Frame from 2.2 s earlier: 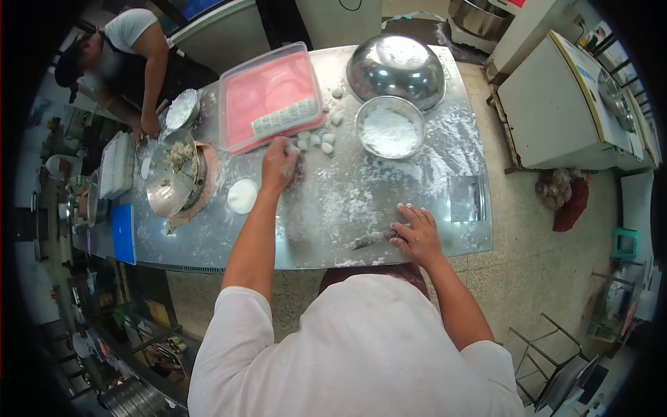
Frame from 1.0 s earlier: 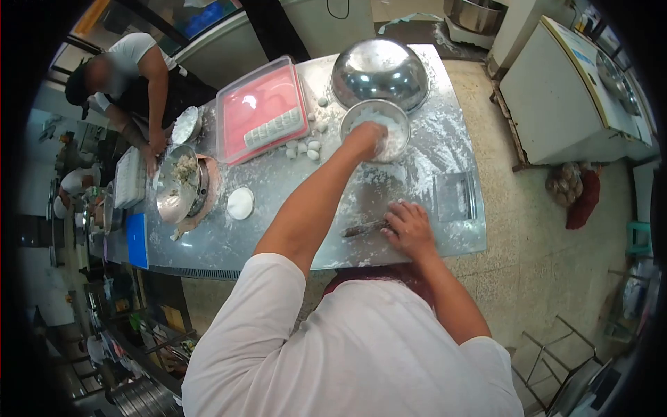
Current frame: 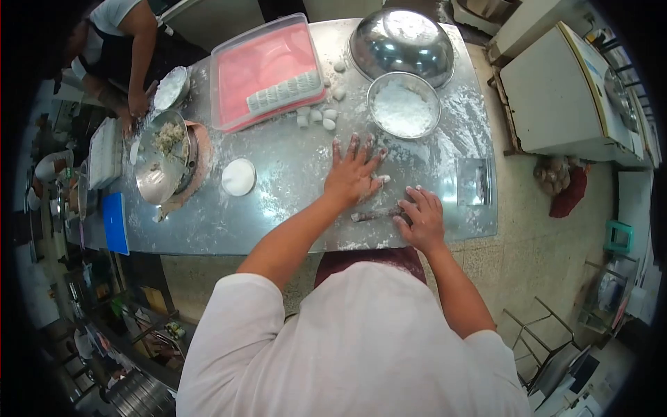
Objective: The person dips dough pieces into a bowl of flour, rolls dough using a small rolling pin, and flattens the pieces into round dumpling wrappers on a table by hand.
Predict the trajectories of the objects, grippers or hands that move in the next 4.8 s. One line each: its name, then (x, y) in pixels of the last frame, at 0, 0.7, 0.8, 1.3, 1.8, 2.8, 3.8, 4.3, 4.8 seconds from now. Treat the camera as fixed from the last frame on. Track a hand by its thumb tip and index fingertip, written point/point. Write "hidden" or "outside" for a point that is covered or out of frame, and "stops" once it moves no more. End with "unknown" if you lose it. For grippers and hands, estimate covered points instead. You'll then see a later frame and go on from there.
small dark rolling pin: (382, 214) (378, 224) (375, 191) (374, 194) (372, 186) (368, 188) (370, 200) (370, 217) (369, 225)
white dough piece: (363, 196) (371, 212) (369, 200) (369, 197) (367, 192) (363, 194) (362, 197) (363, 198) (360, 204)
left hand: (383, 182)/(385, 151) (365, 203)/(368, 194) (363, 194)/(365, 185) (359, 197)/(358, 188) (358, 189)/(356, 181) (353, 186)/(354, 177) (356, 187)/(355, 177) (353, 189)/(354, 178) (350, 193)/(349, 185)
right hand: (399, 219)/(402, 204) (383, 219)/(395, 191) (378, 177)/(393, 148) (376, 176)/(390, 148) (374, 172)/(388, 145) (370, 171)/(388, 143) (374, 187)/(390, 161) (375, 204)/(388, 177) (378, 221)/(391, 193)

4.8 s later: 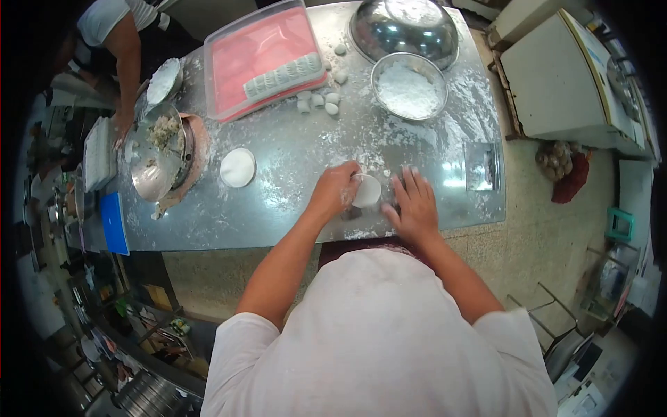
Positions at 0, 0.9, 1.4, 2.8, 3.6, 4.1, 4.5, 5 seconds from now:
small dark rolling pin: (377, 213) (375, 205) (375, 209) (372, 209) (413, 185) stops
white dough piece: (366, 191) (366, 191) (363, 190) (238, 167) stops
white dough piece: (303, 106) (303, 106) (303, 106) (303, 106) hidden hidden hidden (386, 119)
left hand: (356, 180)/(355, 171) (357, 180)/(359, 172) (359, 184)/(357, 175) (271, 147)/(263, 130) (388, 75)/(387, 59) (395, 108)/(396, 100) (402, 99)/(397, 89) (386, 126)/(386, 113)
right hand: (386, 208)/(399, 179) (382, 196)/(391, 167) (383, 200)/(391, 171) (383, 212)/(386, 190) (421, 191)/(424, 175) stops

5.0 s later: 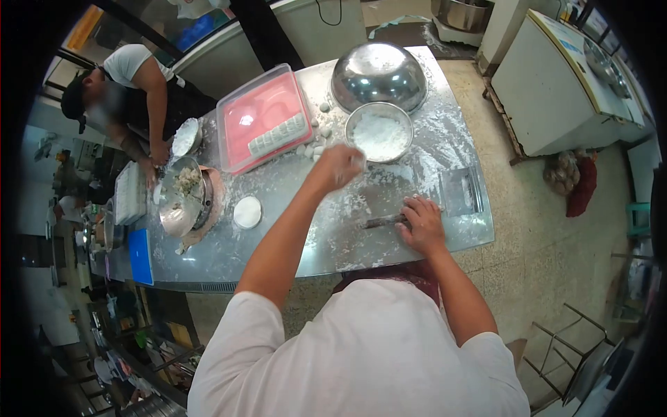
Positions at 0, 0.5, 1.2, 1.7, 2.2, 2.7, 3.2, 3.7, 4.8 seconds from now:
small dark rolling pin: (393, 219) (386, 229) (384, 227) (387, 227) (386, 228) (371, 216) (369, 215) (370, 215) (374, 248)
white dough piece: (359, 163) (354, 186) (348, 215) (371, 163) (366, 196) (361, 226) (362, 224) (361, 217) (363, 227)
left hand: (359, 168)/(359, 158) (359, 193)/(354, 173) (350, 194)/(352, 177) (367, 164)/(368, 156) (379, 154)/(380, 145) (358, 214)/(357, 205) (355, 212)/(356, 204) (355, 209)/(355, 200) (354, 223)/(352, 218)
right hand: (401, 224)/(404, 210) (395, 236)/(397, 221) (394, 234)/(399, 218) (394, 234)/(399, 218) (396, 235)/(399, 219) (373, 196)/(382, 170) (369, 191)/(380, 165) (369, 196)/(381, 170) (380, 241)/(385, 213)

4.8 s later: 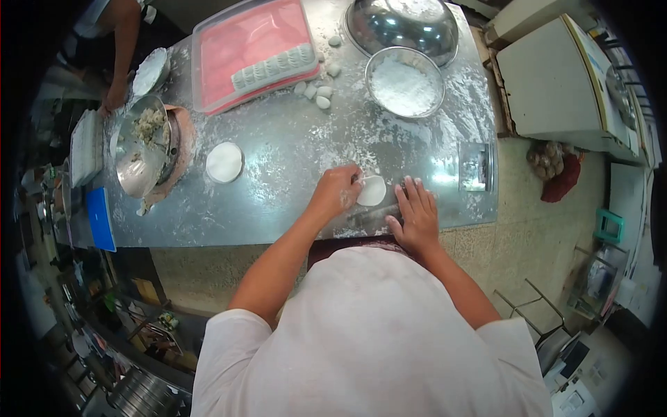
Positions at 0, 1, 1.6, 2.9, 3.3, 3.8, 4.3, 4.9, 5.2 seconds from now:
white dough piece: (371, 191) (368, 184) (368, 183) (364, 180) stops
left hand: (360, 184)/(356, 177) (361, 176)/(367, 168) (362, 184)/(360, 171) (348, 177)/(352, 167) (348, 175)/(351, 168) (345, 174)/(348, 167) (348, 173)/(351, 166) (312, 183)/(307, 178) (232, 244)/(227, 242)
right hand: (387, 208)/(397, 176) (389, 212)/(398, 188) stops

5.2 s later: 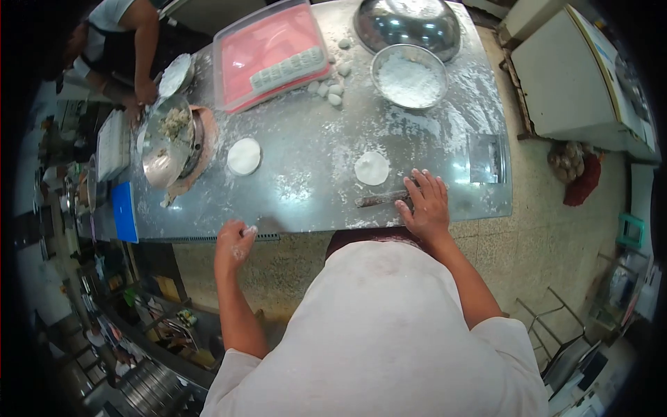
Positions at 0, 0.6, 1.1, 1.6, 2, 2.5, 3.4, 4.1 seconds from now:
left hand: (247, 231)/(243, 230) (356, 161)/(357, 149) (364, 163)/(364, 147) (368, 167)/(364, 154) (370, 169)/(373, 157) (373, 175)/(377, 156) (369, 169)/(368, 160) (364, 170)/(365, 162)

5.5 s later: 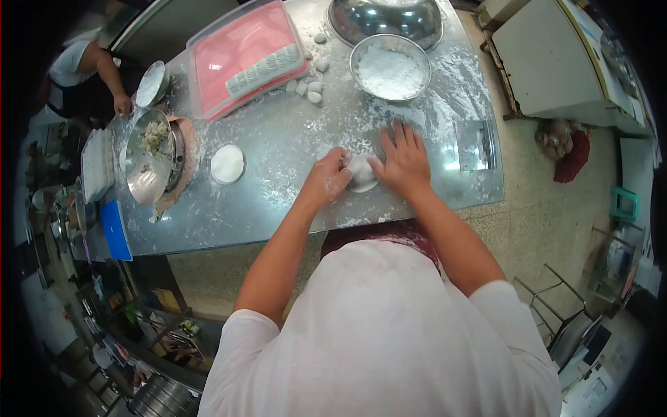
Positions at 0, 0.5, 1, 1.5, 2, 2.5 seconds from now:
right hand: (372, 161)/(385, 130) (370, 145)/(384, 115) (371, 144)/(383, 114) (367, 143)/(381, 113) (367, 148)/(379, 118) (364, 152)/(372, 121)

